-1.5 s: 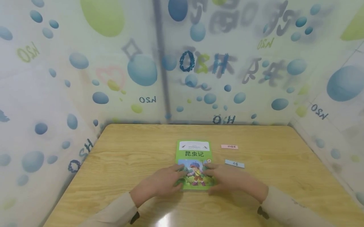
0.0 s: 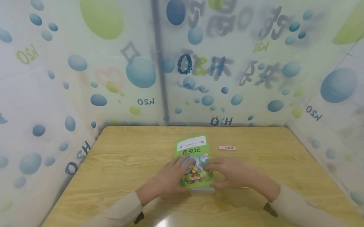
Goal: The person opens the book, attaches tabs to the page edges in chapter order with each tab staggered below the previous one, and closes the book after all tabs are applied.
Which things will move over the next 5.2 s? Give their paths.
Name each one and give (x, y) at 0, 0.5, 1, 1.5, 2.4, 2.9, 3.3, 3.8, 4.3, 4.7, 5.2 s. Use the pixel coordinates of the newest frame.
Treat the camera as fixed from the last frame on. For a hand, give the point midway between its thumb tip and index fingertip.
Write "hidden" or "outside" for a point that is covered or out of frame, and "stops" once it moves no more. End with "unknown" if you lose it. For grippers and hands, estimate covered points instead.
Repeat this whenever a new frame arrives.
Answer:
green illustrated paperback book: (193, 164) (193, 165) (192, 164) (182, 164) (177, 164) stops
left hand: (190, 175) (187, 173) (177, 167) (157, 158) (146, 167) (171, 172) (179, 175) stops
right hand: (205, 177) (216, 166) (216, 170) (215, 172) (212, 173) (200, 176) (194, 187) (195, 185) (197, 184) (197, 184) (200, 182)

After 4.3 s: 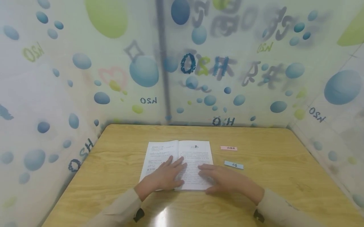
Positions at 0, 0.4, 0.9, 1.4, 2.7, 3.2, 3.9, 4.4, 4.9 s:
right hand: (199, 183) (199, 184) (202, 181) (203, 177) (210, 166) (215, 167) (215, 170) (214, 171) (208, 174)

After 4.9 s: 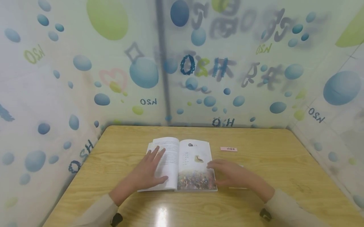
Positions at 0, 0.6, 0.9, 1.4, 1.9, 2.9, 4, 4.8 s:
left hand: (162, 163) (182, 173) stops
right hand: (208, 175) (197, 183) (197, 184) (197, 184) (197, 184) (202, 184) (205, 185) (207, 174)

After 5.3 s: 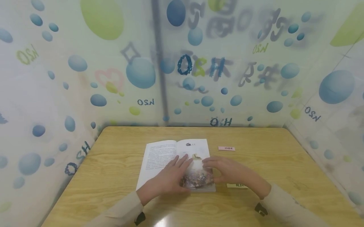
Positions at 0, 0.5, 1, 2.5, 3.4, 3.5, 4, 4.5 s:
left hand: (188, 174) (183, 171) (174, 161) (167, 173) (178, 173) (179, 173) (157, 173) (150, 174)
right hand: (205, 174) (212, 168) (213, 171) (198, 179) (185, 185) (186, 185) (180, 182) (158, 184)

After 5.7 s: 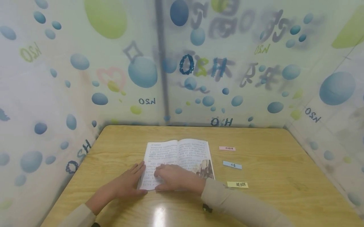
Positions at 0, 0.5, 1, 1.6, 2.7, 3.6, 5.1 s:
left hand: (143, 179) (143, 179) (142, 176) (143, 170) unknown
right hand: (152, 184) (152, 185) (152, 178) (156, 177) (150, 183) (152, 177) (157, 180)

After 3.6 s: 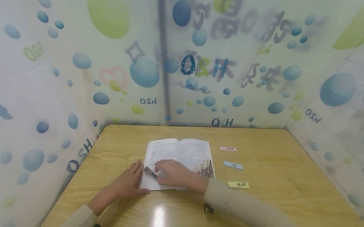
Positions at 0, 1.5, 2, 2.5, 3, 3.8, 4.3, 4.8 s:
right hand: (153, 176) (158, 179) (157, 179) (167, 166) (198, 153) (227, 156) (230, 151) (227, 149)

